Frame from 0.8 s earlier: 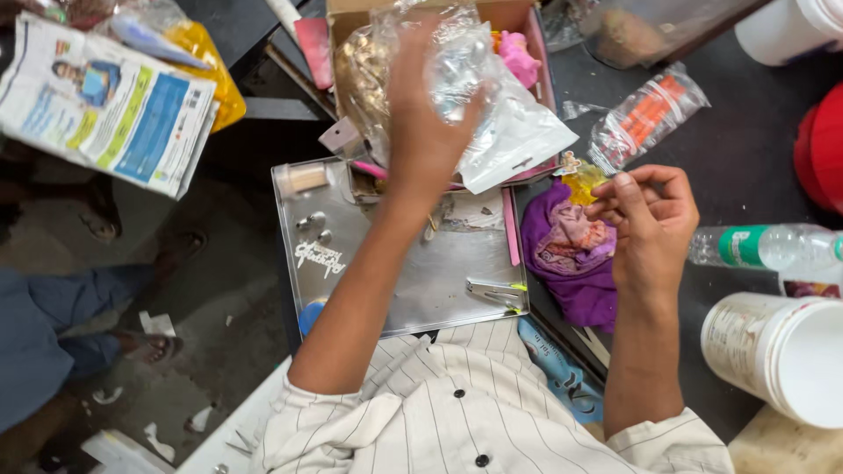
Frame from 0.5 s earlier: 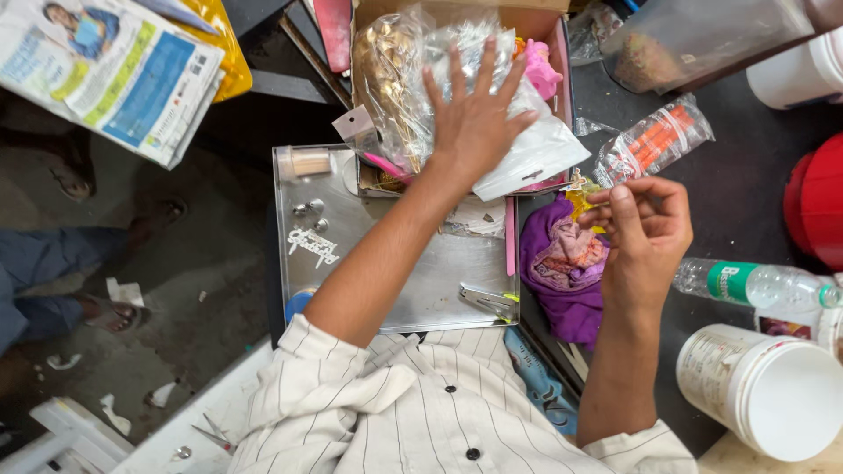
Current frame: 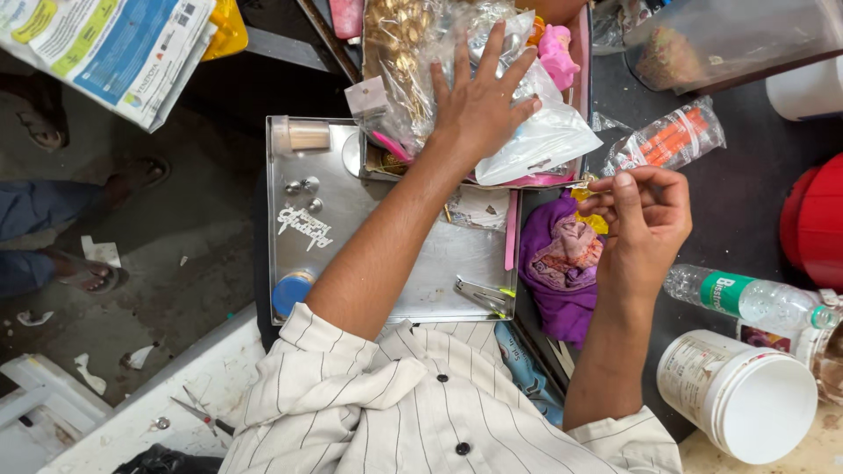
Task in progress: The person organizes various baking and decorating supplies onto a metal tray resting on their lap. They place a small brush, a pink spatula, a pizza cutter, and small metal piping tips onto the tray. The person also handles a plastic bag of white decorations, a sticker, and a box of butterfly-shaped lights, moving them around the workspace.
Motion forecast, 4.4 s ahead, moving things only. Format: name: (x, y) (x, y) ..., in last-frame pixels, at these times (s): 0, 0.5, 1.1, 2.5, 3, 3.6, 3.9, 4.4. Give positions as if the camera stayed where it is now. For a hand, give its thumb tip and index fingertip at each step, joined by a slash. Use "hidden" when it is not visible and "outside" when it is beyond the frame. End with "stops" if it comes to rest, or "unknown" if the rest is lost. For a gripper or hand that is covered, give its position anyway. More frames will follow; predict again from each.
black butterfly-print cardboard box: (474, 92) (474, 92) (474, 92) (502, 107) outside outside outside hidden
clear and white bag of decorations: (507, 105) (510, 103) (514, 89) hidden hidden hidden hidden hidden
left hand: (535, 107)/(531, 49) (535, 104)/(531, 44) (485, 144)/(459, 70) (378, 160)/(364, 137) (439, 216)/(446, 182) (439, 234)/(446, 203) (435, 227)/(441, 199) (317, 204)/(287, 180)
right hand: (625, 177)/(634, 176) (612, 182)/(620, 180) (671, 87)/(675, 81) (597, 171)/(611, 152) outside outside outside/(798, 415) (671, 297)/(669, 304)

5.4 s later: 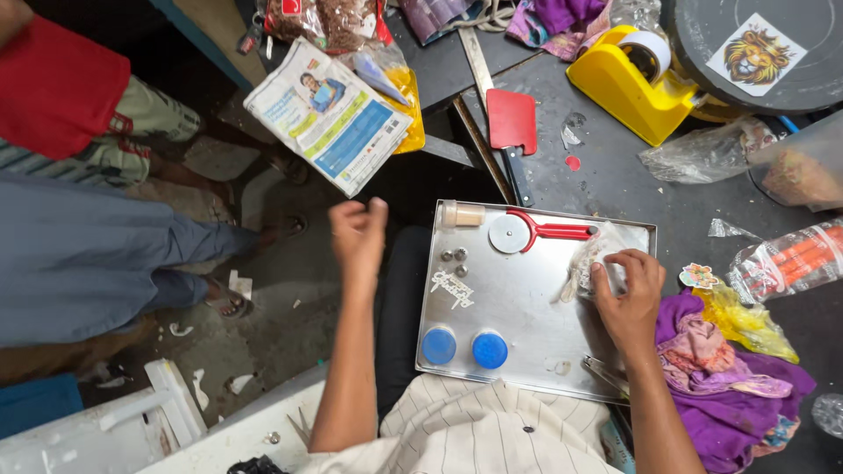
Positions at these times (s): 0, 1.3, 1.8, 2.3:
small lavender piping bag: (378, 76) hidden (517, 291) (545, 264)
right hand: (598, 267)/(610, 259) (630, 305)/(638, 291) (558, 304)/(562, 259) (541, 275)/(542, 256)

